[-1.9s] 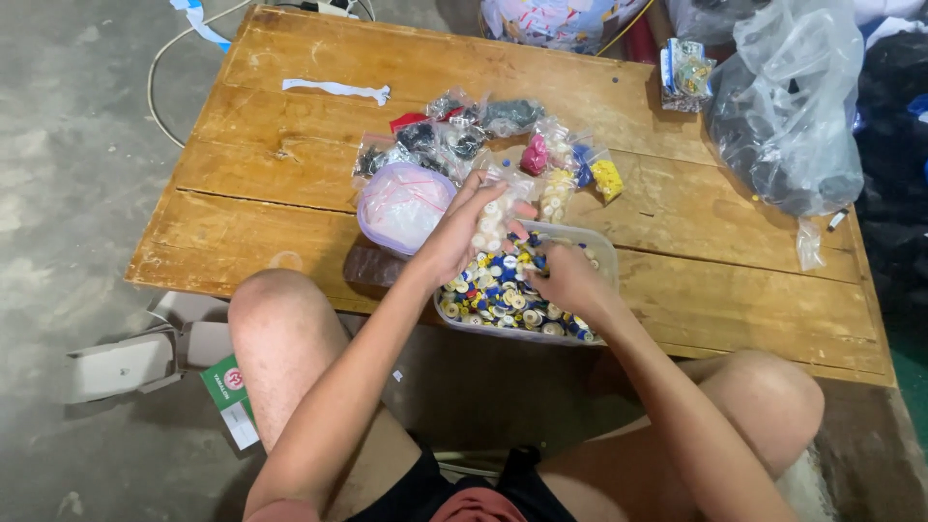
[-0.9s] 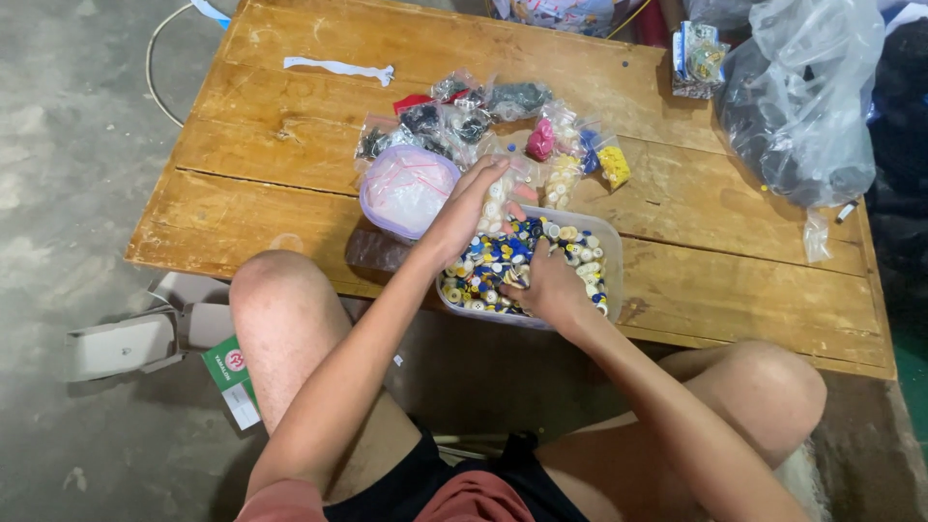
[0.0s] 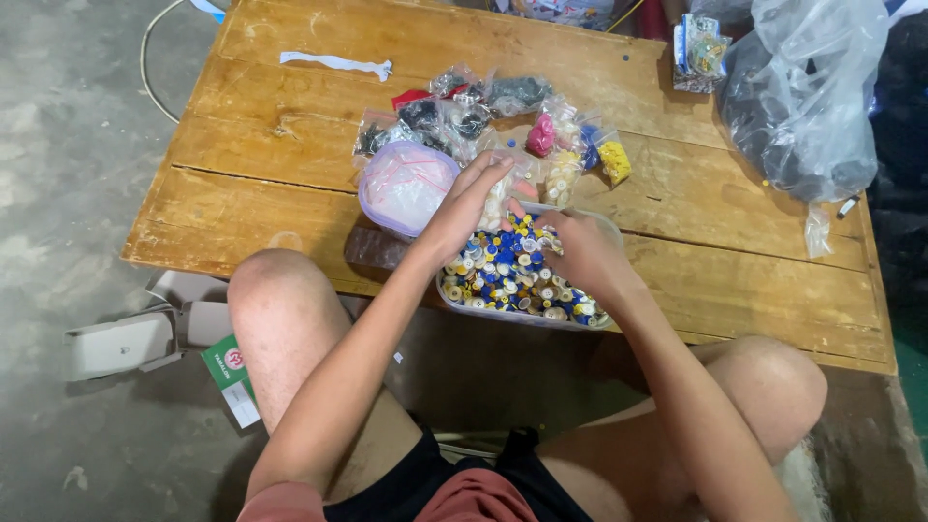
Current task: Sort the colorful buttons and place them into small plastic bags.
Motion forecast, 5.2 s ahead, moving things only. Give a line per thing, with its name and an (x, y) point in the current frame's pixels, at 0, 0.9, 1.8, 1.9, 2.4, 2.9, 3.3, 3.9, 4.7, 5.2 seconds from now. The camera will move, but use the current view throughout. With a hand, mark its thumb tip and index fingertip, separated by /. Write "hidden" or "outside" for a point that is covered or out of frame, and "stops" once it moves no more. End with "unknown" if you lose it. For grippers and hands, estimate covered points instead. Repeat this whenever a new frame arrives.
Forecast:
small clear bag of white buttons: (497, 202) (492, 190) (489, 188) (489, 189) (489, 189) (490, 188) (492, 190) (492, 182) (510, 207) (510, 203)
left hand: (503, 159)/(511, 162) (496, 152)/(505, 152) (504, 148)/(519, 153) (503, 147)/(518, 152) (496, 144)/(515, 151) (481, 139)/(499, 149) (482, 148)/(499, 156) (494, 152)/(508, 158) (523, 167)/(532, 180) (518, 170)/(530, 181)
right hand: (546, 251)/(539, 226) (499, 273)/(498, 254) (532, 253)/(529, 239) (533, 253)/(531, 240) (508, 263)/(511, 242) (515, 279)/(514, 259) (559, 261)/(566, 251) (500, 256)/(500, 221) (501, 282)/(504, 243) (530, 258)/(519, 233)

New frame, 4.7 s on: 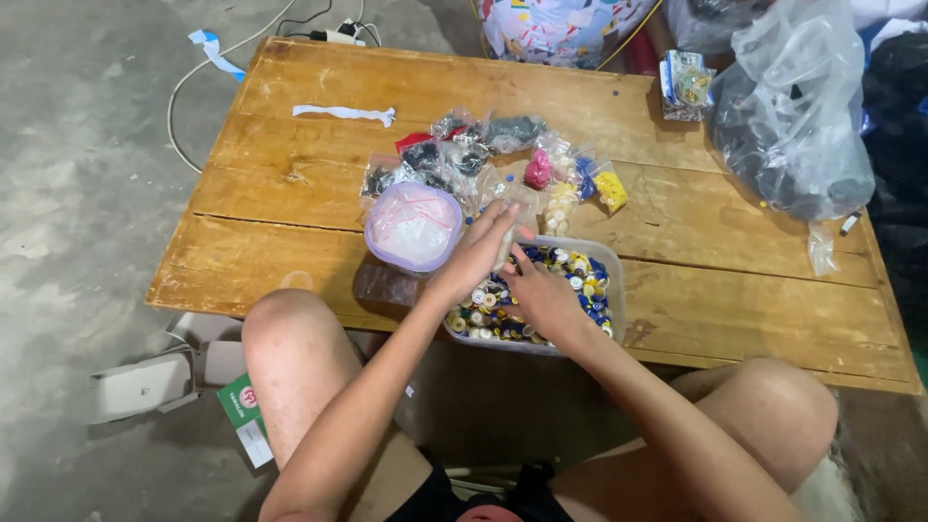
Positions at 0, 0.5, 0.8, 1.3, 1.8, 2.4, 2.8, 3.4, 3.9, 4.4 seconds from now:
small clear bag of white buttons: (506, 241) (506, 237) (506, 236) (510, 235) (506, 230) (494, 226) (514, 248) (519, 249) (480, 230) (487, 235)
white button: hidden hidden hidden hidden hidden (553, 223) (570, 211) hidden hidden hidden
left hand: (516, 203)/(527, 215) (511, 206)/(526, 215) (508, 207)/(523, 215) (508, 205)/(525, 214) (513, 209)/(523, 211) (484, 188)/(511, 195) (522, 206)/(546, 224) (533, 212)/(552, 226) (503, 195)/(499, 215) (507, 196)/(511, 212)
right hand: (505, 313)/(505, 274) (531, 288)/(520, 264) (530, 284)/(518, 270) (538, 281)/(520, 280) (532, 273)/(529, 274) (557, 231)/(557, 212) (560, 213)/(566, 200) (540, 233)/(542, 223) (570, 271)/(568, 266) (562, 270)/(562, 266)

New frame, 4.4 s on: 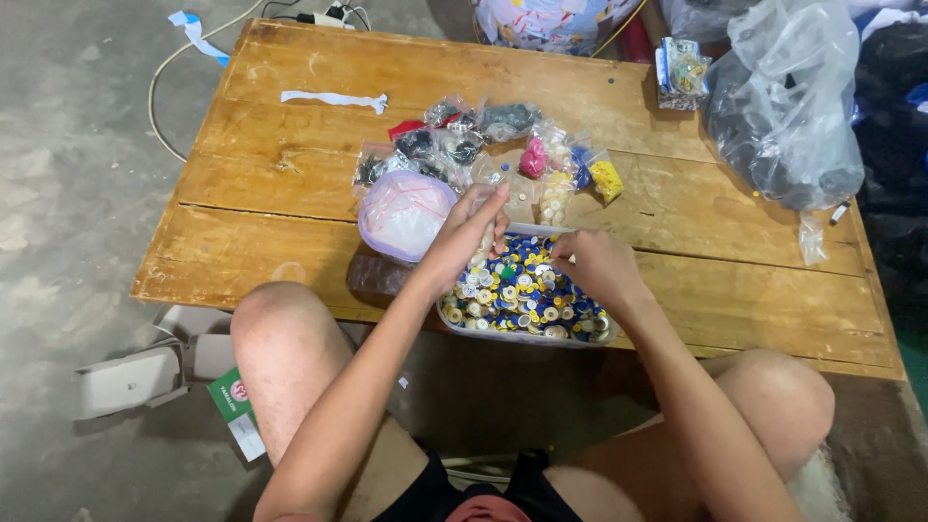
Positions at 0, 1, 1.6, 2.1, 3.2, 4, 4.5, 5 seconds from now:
small clear bag of white buttons: (484, 225) (505, 223) (518, 236) (521, 233) (527, 228) (497, 211) (485, 204) (484, 206)
white button: hidden (550, 225) (527, 229) hidden hidden hidden hidden hidden
left hand: (505, 185)/(508, 201) (536, 239)/(532, 213) (550, 255)/(539, 230) (547, 258)/(540, 226) (543, 235)/(554, 217) (503, 193)/(502, 191) (481, 169)/(483, 171) (481, 170)/(500, 172)
right hand: (558, 261)/(558, 257) (553, 219)/(556, 206) (535, 229)/(533, 216) (542, 226)/(537, 225) (549, 227)/(549, 213) (570, 258)/(565, 249) (495, 292)/(497, 268) (489, 299)/(478, 278)

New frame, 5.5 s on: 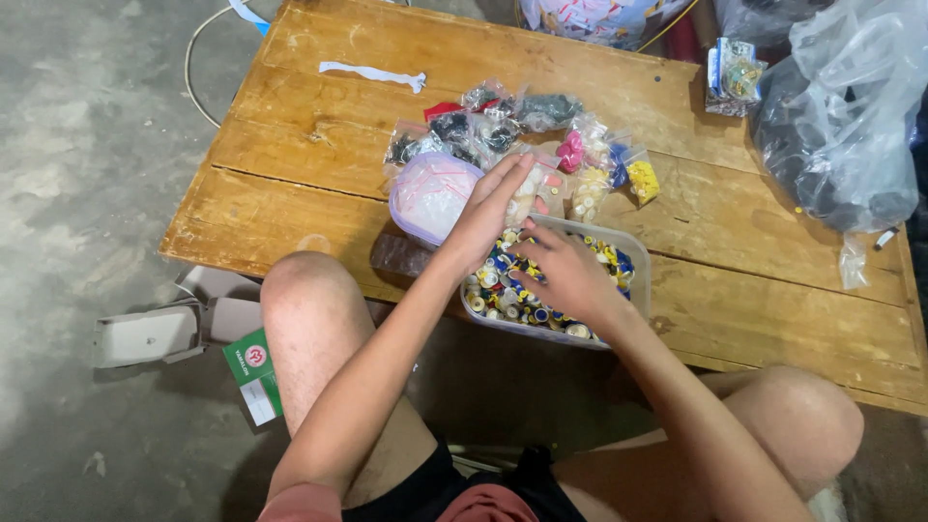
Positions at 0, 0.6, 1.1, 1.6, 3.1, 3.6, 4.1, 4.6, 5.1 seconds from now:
white button: hidden hidden hidden (539, 238) (549, 228) (557, 213) (559, 210) (562, 211) hidden
left hand: (526, 159)/(543, 166) (527, 160)/(545, 167) (533, 166)/(546, 174) (548, 184)/(544, 178) (545, 212)/(540, 184) (551, 208)/(541, 181) (559, 210)/(552, 183) (563, 210)/(561, 186) (546, 207)/(536, 182)
right hand: (515, 274)/(512, 254) (521, 265)/(513, 260) (522, 266)/(512, 243) (543, 243)/(540, 227) (562, 219)/(560, 203) (557, 214)/(556, 207) (557, 214)/(565, 213) (558, 216)/(572, 207) (559, 250)/(561, 217)

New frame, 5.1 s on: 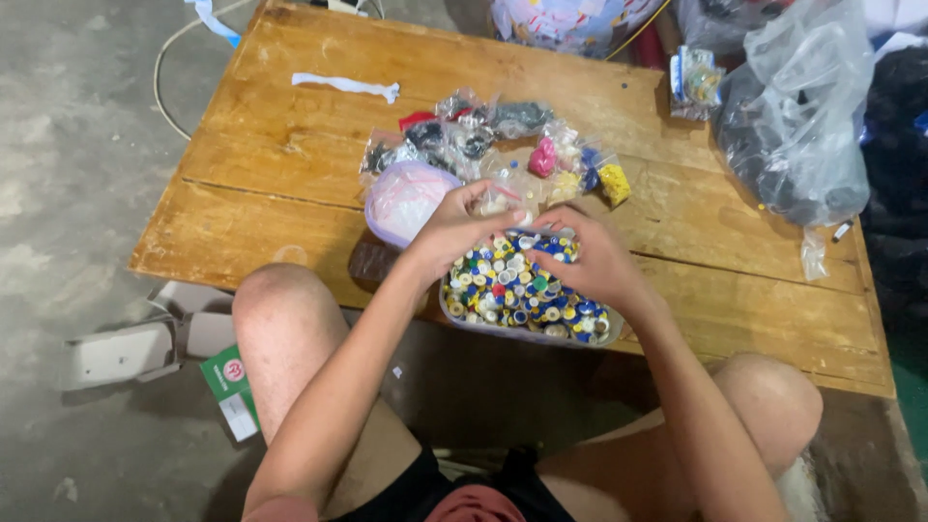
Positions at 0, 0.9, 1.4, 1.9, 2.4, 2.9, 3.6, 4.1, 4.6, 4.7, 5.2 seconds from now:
small clear bag of white buttons: (497, 203) (488, 204) (482, 203) (483, 204) (490, 204) (499, 210) (516, 218) (518, 233) (495, 218) (498, 227) (515, 232)
left hand: (517, 212)/(507, 188) (509, 205)/(501, 188) (501, 205)/(493, 184) (503, 207)/(491, 186) (518, 208)/(501, 185) (529, 219)/(517, 197) (542, 209)/(547, 201) (529, 193)/(546, 226) (515, 190)/(498, 192) (510, 186)/(509, 191) (531, 211)/(528, 190)
right hand: (532, 254)/(533, 221) (503, 283)/(504, 269) (504, 270)/(509, 266) (487, 272)/(484, 271) (534, 229)/(535, 218) (540, 218)/(545, 209) (541, 215)/(545, 199) (542, 220)/(540, 206) (533, 279)/(532, 267) (528, 271)/(515, 266) (542, 215)/(541, 211)

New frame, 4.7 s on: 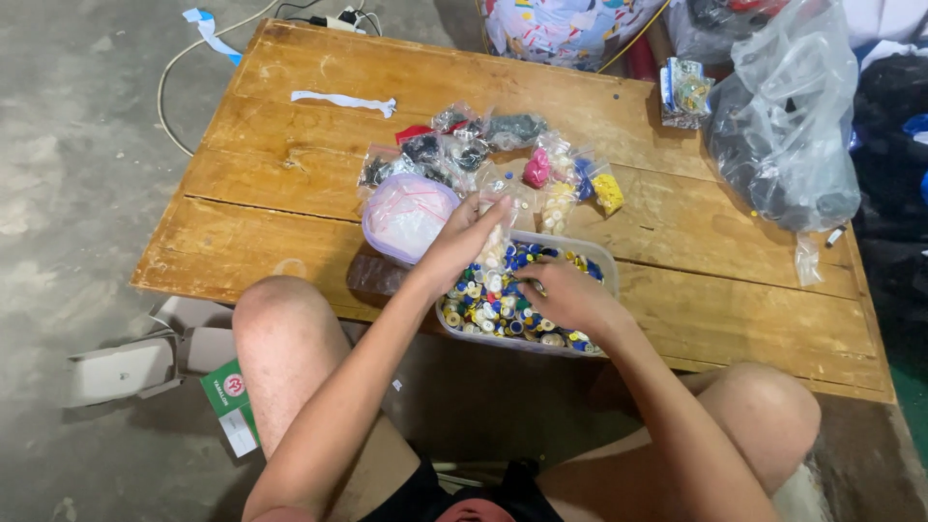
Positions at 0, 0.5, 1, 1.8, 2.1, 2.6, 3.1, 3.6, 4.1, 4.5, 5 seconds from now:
small clear bag of white buttons: (493, 236) (510, 241) (504, 221) (493, 224) (489, 228) (496, 225) (517, 222) (523, 233) (522, 234) (531, 242) (603, 224)
white button: hidden hidden hidden hidden hidden hidden (569, 208) (527, 225) hidden hidden hidden
left hand: (504, 197)/(504, 202) (525, 220)/(522, 200) (499, 202)/(503, 198) (491, 197)/(497, 196) (487, 198)/(495, 199) (493, 202)/(504, 197) (534, 235)/(538, 216) (545, 246)/(550, 224) (547, 250)/(550, 222) (533, 221)/(544, 214) (459, 232)/(440, 216)
right hand: (524, 280)/(512, 275) (536, 225)/(535, 221) (521, 278)/(523, 267) (513, 272)/(508, 267) (496, 288)/(495, 282) (516, 277)/(521, 269) (566, 206)/(568, 200) (543, 223)/(535, 218) (538, 232)/(531, 221) (551, 234)/(543, 220) (617, 201)/(628, 182)

